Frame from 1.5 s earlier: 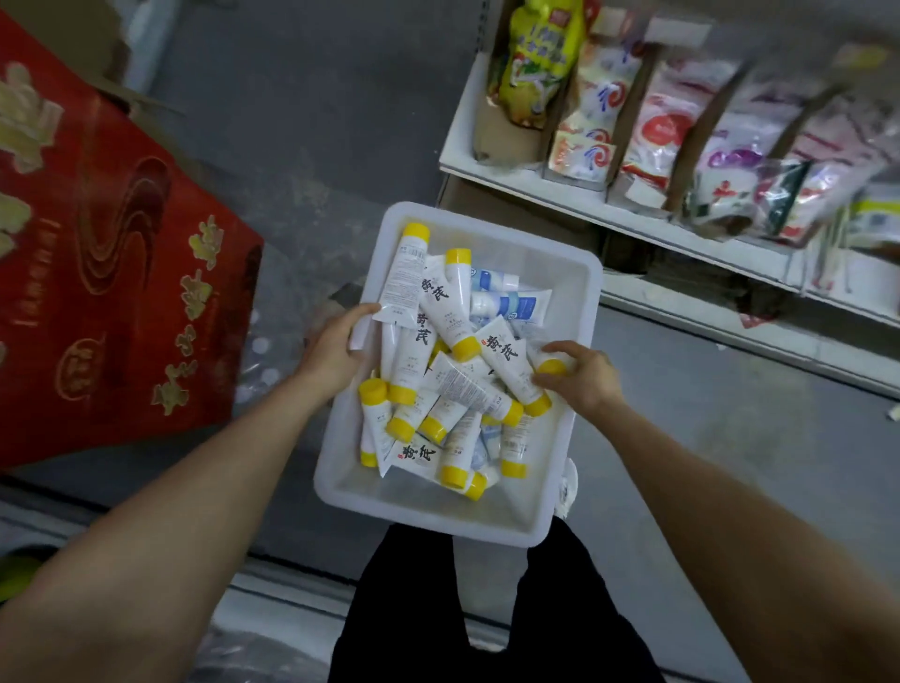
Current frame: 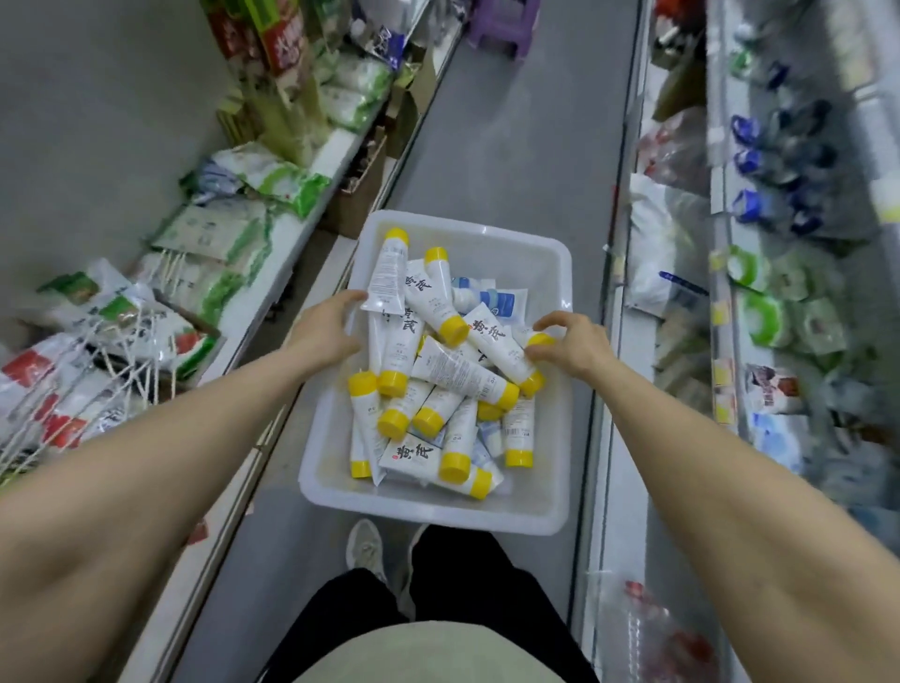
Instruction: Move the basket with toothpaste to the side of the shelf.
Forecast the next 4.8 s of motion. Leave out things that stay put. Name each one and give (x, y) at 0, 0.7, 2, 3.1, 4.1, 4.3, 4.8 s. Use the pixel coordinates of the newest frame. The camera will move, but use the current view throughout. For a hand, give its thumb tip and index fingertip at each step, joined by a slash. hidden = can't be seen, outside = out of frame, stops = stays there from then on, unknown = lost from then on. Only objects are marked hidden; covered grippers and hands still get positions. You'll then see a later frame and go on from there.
white plastic basket: (443, 373) (512, 117) outside outside outside stops
white toothpaste tube with yellow cap: (432, 303) (432, 303) (432, 303) (432, 303) (432, 303) outside outside
white toothpaste tube with yellow cap: (502, 348) (502, 348) (502, 348) (502, 348) (502, 348) outside outside
left hand: (354, 347)/(365, 296) (453, 86)/(461, 58) outside outside outside outside outside
right hand: (527, 351)/(533, 329) (573, 96)/(578, 90) outside outside outside outside outside

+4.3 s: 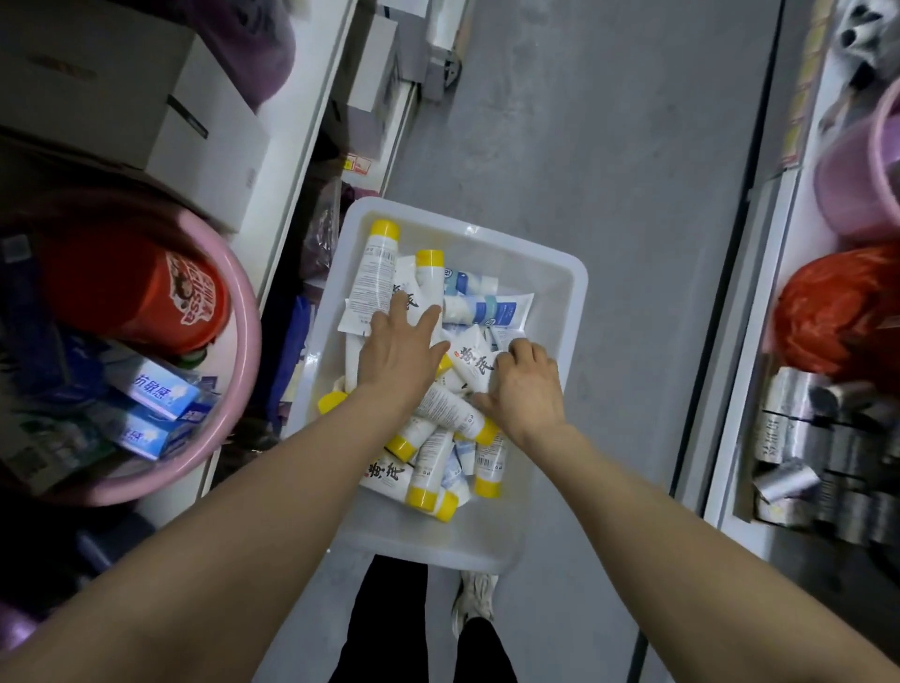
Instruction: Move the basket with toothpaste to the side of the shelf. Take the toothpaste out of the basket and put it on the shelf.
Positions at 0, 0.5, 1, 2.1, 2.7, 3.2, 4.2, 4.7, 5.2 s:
white toothpaste tube with yellow cap: (413, 307) (425, 347) (364, 467) hidden hidden hidden hidden hidden hidden
white toothpaste tube with yellow cap: (475, 366) (489, 355) (547, 399) hidden hidden hidden hidden hidden hidden
left hand: (442, 337)/(431, 303) (410, 393)/(431, 331) (387, 505)/(392, 469) unknown
right hand: (472, 395)/(504, 370) (472, 362)/(497, 327) (552, 437)/(552, 388) unknown

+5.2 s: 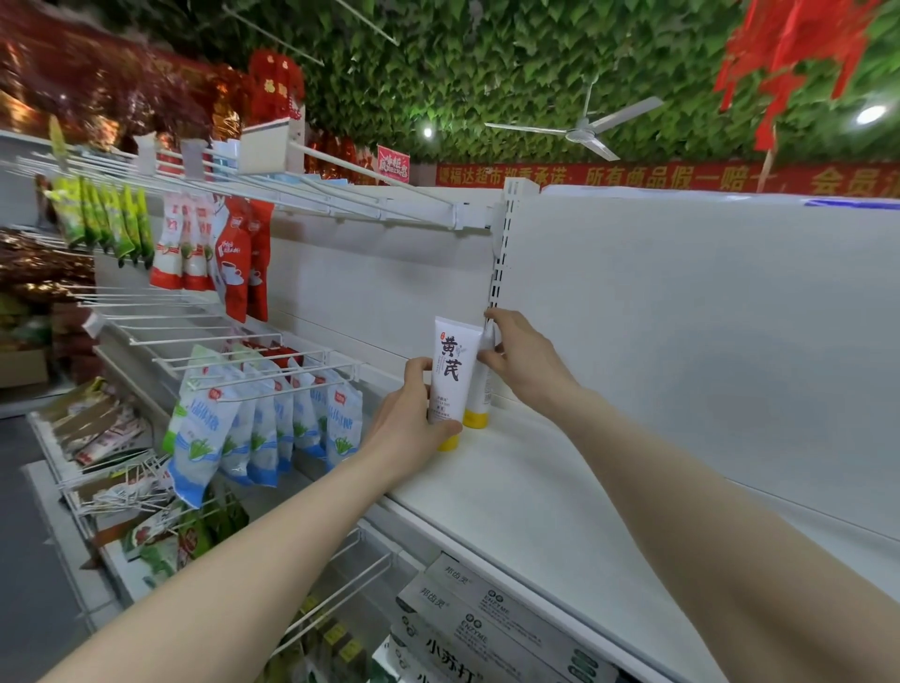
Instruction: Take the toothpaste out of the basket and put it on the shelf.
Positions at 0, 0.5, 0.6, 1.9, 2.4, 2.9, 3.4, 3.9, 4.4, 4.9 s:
left hand: (463, 420)/(437, 363) (422, 418)/(414, 352) (422, 432)/(419, 367) unknown
right hand: (479, 349)/(487, 313) (521, 369)/(523, 325) (538, 395)/(539, 349) unknown

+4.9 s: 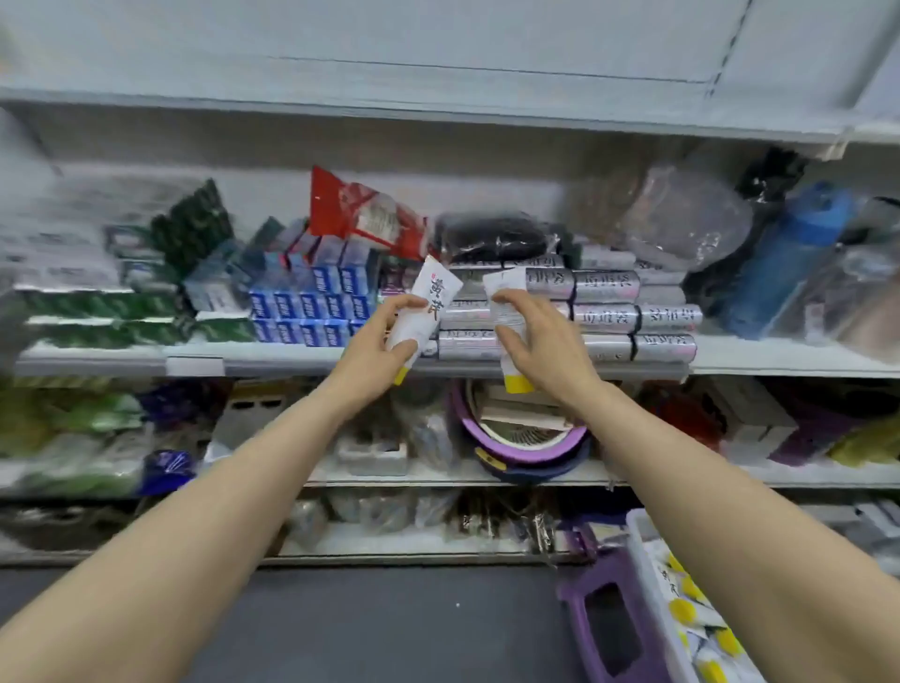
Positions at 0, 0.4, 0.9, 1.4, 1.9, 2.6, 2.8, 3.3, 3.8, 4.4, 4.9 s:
white toothpaste tube with yellow cap: (420, 315) outside outside outside outside outside outside stops
white toothpaste tube with yellow cap: (510, 327) (192, 238) outside outside outside outside stops
left hand: (411, 344)/(426, 308) (29, 291)/(27, 245) outside outside outside outside outside outside (109, 213)/(104, 161) (587, 377)/(599, 346) (723, 512)/(734, 487)
right hand: (500, 329)/(496, 298) (167, 237)/(147, 193) outside outside outside outside outside outside (233, 247)/(229, 207) (664, 420)/(666, 382) (810, 549)/(812, 521)

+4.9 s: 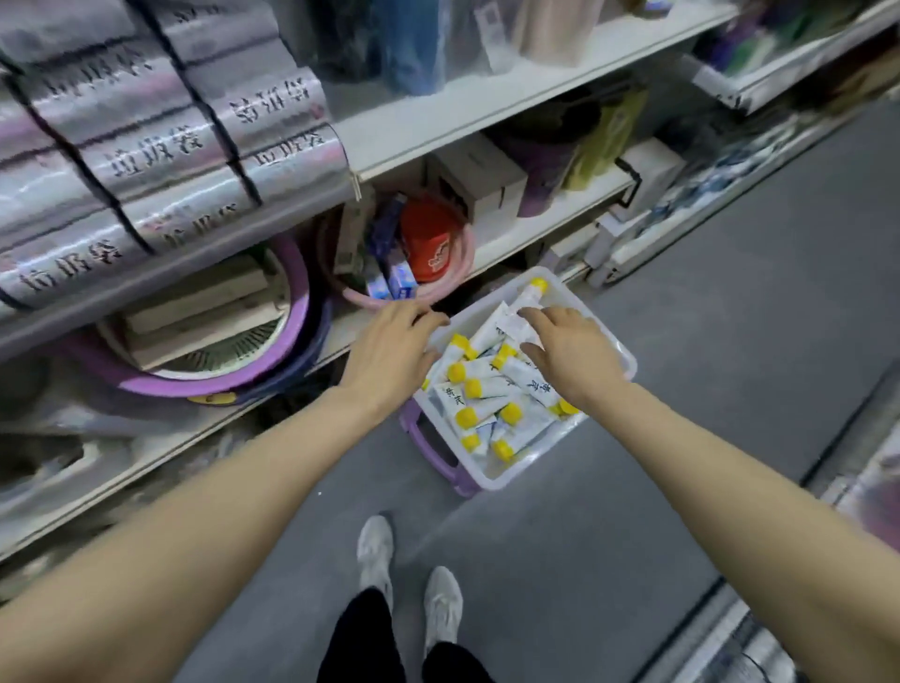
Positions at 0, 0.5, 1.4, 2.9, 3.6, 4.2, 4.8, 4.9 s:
white toothpaste tube with yellow cap: hidden (482, 357) (472, 370) outside hidden hidden hidden hidden
white toothpaste tube with yellow cap: (523, 372) (523, 372) (513, 369) (42, 172) hidden hidden hidden hidden
left hand: (435, 358)/(440, 322) (464, 379)/(474, 362) (445, 391)/(476, 364) outside unknown
right hand: (526, 346)/(525, 313) (543, 386)/(542, 363) (516, 386)/(506, 370) outside unknown

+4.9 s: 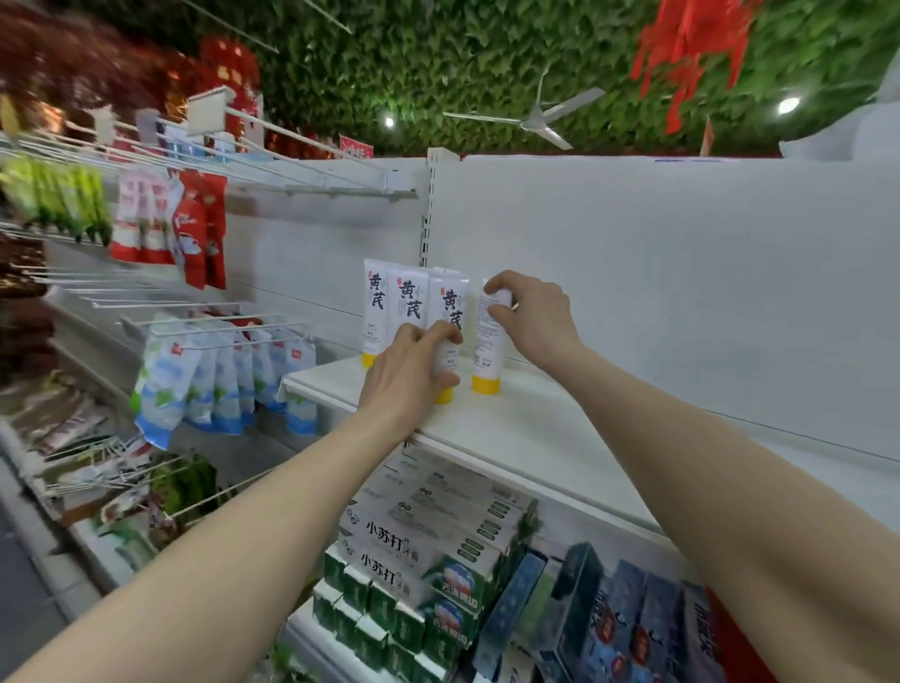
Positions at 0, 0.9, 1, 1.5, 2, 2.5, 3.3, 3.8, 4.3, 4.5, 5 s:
left hand: (457, 374)/(457, 340) (473, 375)/(470, 337) (473, 376)/(470, 337) (458, 354)/(453, 303) (588, 555)/(584, 471) unknown
right hand: (496, 308)/(487, 294) (494, 309)/(486, 294) (495, 309)/(487, 294) (525, 319)/(512, 290) (720, 599)/(698, 525) unknown

